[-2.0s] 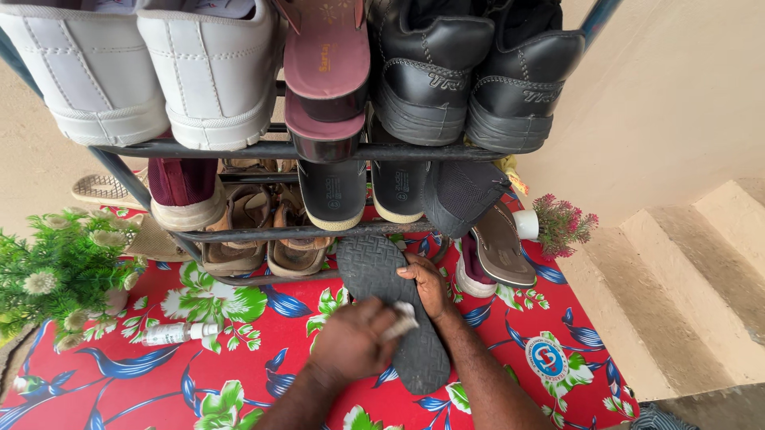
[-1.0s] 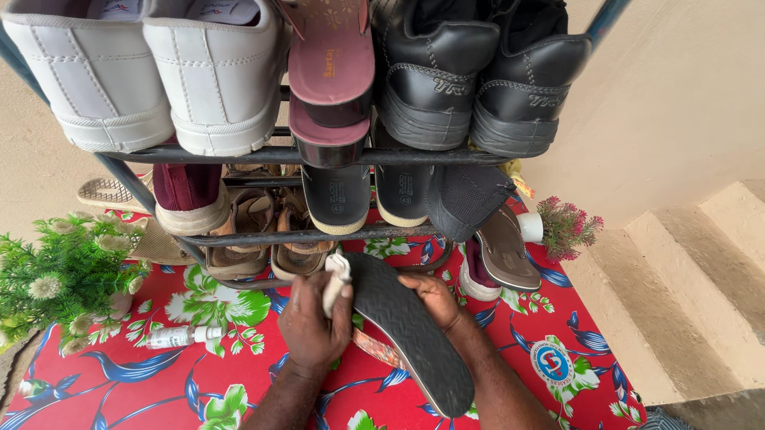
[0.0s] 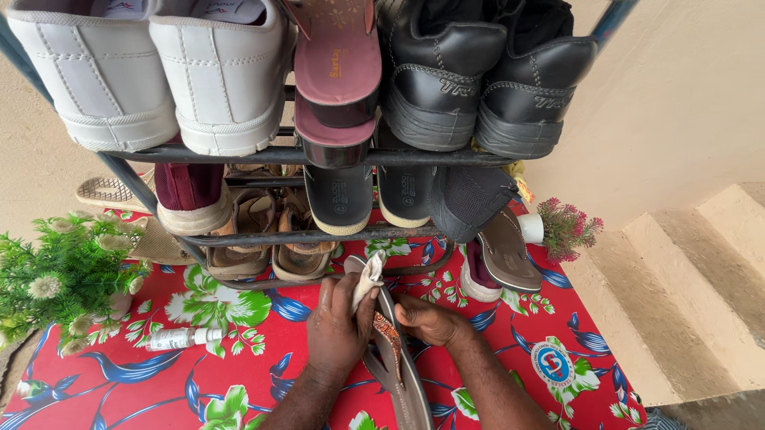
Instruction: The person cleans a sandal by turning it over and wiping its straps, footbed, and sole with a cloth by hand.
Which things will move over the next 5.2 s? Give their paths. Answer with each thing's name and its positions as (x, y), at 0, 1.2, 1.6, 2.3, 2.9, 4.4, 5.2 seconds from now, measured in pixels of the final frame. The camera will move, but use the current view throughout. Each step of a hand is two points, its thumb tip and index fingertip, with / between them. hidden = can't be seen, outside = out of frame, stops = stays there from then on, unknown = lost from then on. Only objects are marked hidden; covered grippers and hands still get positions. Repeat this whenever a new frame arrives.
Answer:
brown flip-flop with orange patterned strap: (392, 346) (402, 307) (396, 315) (403, 318) (410, 307) (409, 302) (402, 322)
small white cloth: (369, 278) (427, 338) (424, 318) (375, 289) (407, 308) (450, 368) (363, 289)
left hand: (376, 293)/(357, 275) (422, 364)/(427, 333) (411, 344)/(423, 310) (380, 293)/(369, 281) (411, 332)/(405, 307) (436, 393)/(448, 369) (363, 298)/(351, 286)
right hand: (399, 305)/(369, 305) (420, 269)/(397, 274) (406, 300)/(393, 295) (415, 272)/(389, 292) (430, 260)/(400, 259) (416, 276)/(400, 277) (395, 295)/(380, 295)

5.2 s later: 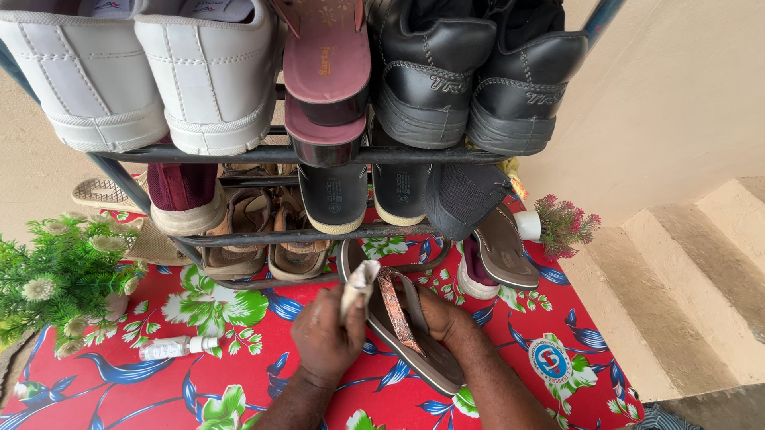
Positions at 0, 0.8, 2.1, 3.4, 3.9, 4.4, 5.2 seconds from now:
brown flip-flop with orange patterned strap: (398, 320) (397, 325) (397, 327) (402, 320) (407, 316) (407, 314) (408, 304)
small white cloth: (357, 288) (347, 270) (341, 266) (351, 270) (361, 280) (374, 320) (376, 316)
left hand: (357, 297)/(345, 285) (358, 292)/(344, 274) (343, 277)/(331, 257) (354, 290)/(350, 264) (366, 302)/(363, 284) (375, 326)/(379, 309) (379, 326)/(388, 306)
right hand: (391, 293)/(375, 294) (380, 301)/(365, 292) (381, 299)/(372, 291) (388, 288)/(385, 290) (397, 286)/(388, 284) (397, 281)/(393, 286) (408, 266)/(414, 273)

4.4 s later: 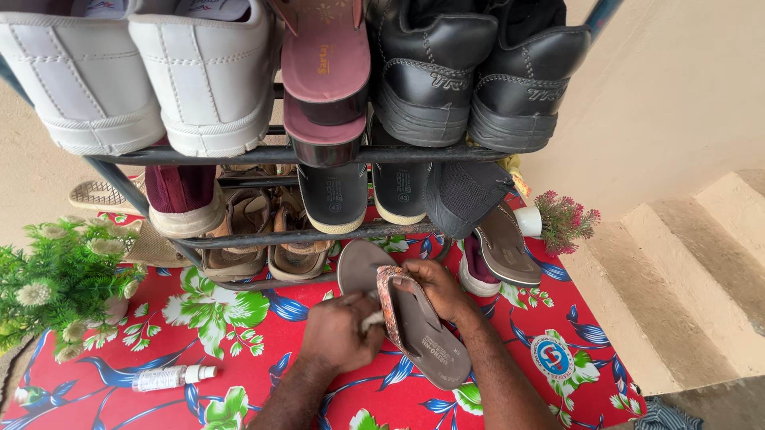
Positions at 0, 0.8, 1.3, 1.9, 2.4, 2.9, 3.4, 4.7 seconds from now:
brown flip-flop with orange patterned strap: (406, 314) (407, 304) (396, 312) (393, 318) (400, 305) (400, 304) (384, 304) (392, 301)
small white cloth: (373, 320) (375, 316) (384, 286) (403, 311) (390, 307) (413, 353) (374, 293) (373, 295)
left hand: (375, 326)/(378, 309) (378, 326)/(387, 306) (387, 312)/(384, 277) (408, 331)/(411, 298) (389, 327)/(390, 308) (403, 369)/(413, 354) (376, 306)/(367, 298) (373, 307)/(363, 301)
right hand: (396, 280)/(392, 286) (407, 265)/(413, 273) (410, 275)/(392, 260) (407, 257)/(381, 278) (429, 251)/(375, 261) (426, 252)/(380, 264) (413, 264)/(375, 274) (408, 268)/(380, 282)

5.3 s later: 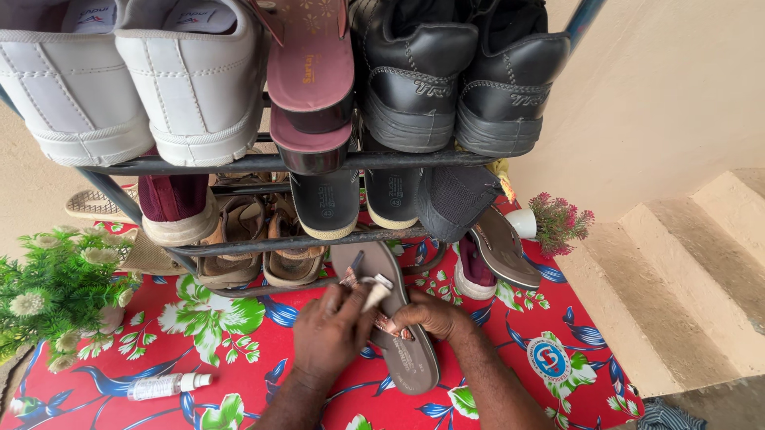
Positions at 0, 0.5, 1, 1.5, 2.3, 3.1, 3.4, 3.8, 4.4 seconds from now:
brown flip-flop with orange patterned strap: (386, 318) (386, 330) (391, 349) (401, 362) (414, 319) (396, 362) (397, 337) (423, 326) (413, 316)
small white cloth: (374, 293) (339, 279) (362, 299) (348, 282) (377, 305) (327, 272) (365, 349) (407, 344) (452, 388)
left hand: (373, 312)/(371, 283) (339, 281)/(324, 271) (370, 305)/(366, 290) (350, 286)/(339, 271) (382, 313)/(375, 299) (323, 283)/(328, 271) (355, 299)/(355, 291) (404, 344)/(394, 337) (430, 413)/(445, 388)
right hand: (396, 325)/(381, 315) (398, 345)/(381, 337) (382, 327)/(366, 311) (377, 337)/(379, 322) (408, 268)/(396, 263) (386, 318)/(367, 328) (386, 299)/(364, 306) (416, 279)/(389, 281) (405, 278)/(383, 279)

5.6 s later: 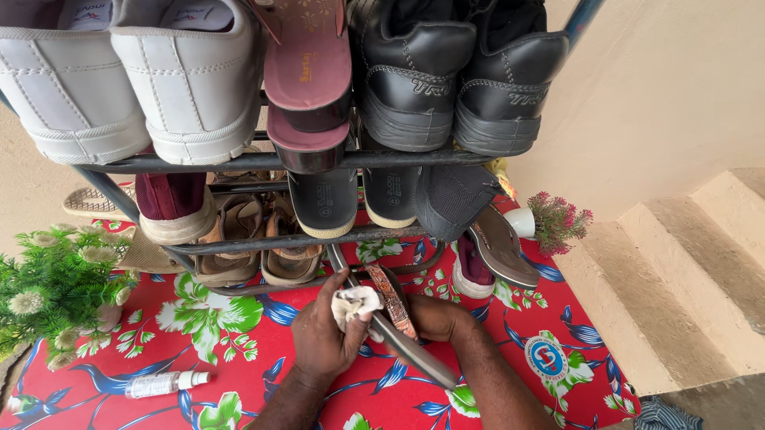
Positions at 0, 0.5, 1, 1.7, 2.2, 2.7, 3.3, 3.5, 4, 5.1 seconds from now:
brown flip-flop with orange patterned strap: (386, 320) (391, 332) (388, 343) (401, 313) (394, 333) (405, 308) (380, 308) (377, 307) (391, 276) (378, 270)
small white cloth: (355, 306) (374, 304) (352, 277) (439, 351) (351, 278) (451, 387) (378, 297) (375, 294) (404, 315) (384, 310)
left hand: (367, 309)/(344, 273) (387, 315)/(359, 275) (350, 283)/(336, 260) (432, 377)/(446, 343) (358, 289)/(342, 271) (430, 409)/(446, 378) (382, 309)/(369, 289) (379, 306)/(366, 287) (400, 333)/(397, 307) (387, 325)/(388, 303)
right hand: (388, 312)/(386, 329) (403, 284)/(369, 300) (412, 316)/(364, 317) (428, 263)/(397, 266) (413, 287)/(383, 294) (426, 255)/(399, 258) (403, 300)/(380, 296) (396, 302)/(378, 303) (410, 248)/(375, 257) (391, 261)/(394, 246)

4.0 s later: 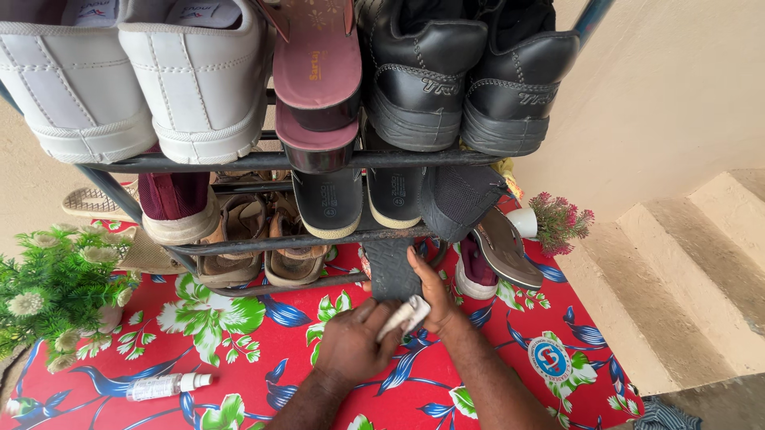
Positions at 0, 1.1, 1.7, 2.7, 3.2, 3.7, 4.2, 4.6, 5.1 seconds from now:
brown flip-flop with orange patterned strap: (392, 277) (379, 271) (380, 271) (381, 275) (366, 285) (378, 290) (375, 294) (385, 301) (392, 298)
small white cloth: (405, 317) (385, 311) (391, 313) (363, 297) (353, 309) (377, 319) (378, 318) (386, 322) (402, 338)
left hand: (401, 335)/(398, 308) (387, 326)/(389, 304) (389, 332)/(391, 305) (377, 302)/(368, 287) (372, 318)/(364, 279) (396, 325)/(387, 292) (396, 325)/(384, 291) (401, 336)/(390, 296) (410, 352)/(403, 320)
right hand: (411, 249)/(376, 257) (392, 262)/(394, 247) (401, 260)/(393, 245) (400, 262)/(395, 278) (381, 276)/(388, 283) (394, 265)/(387, 260) (399, 312)/(379, 275) (410, 341)/(385, 306) (420, 353)/(401, 326)

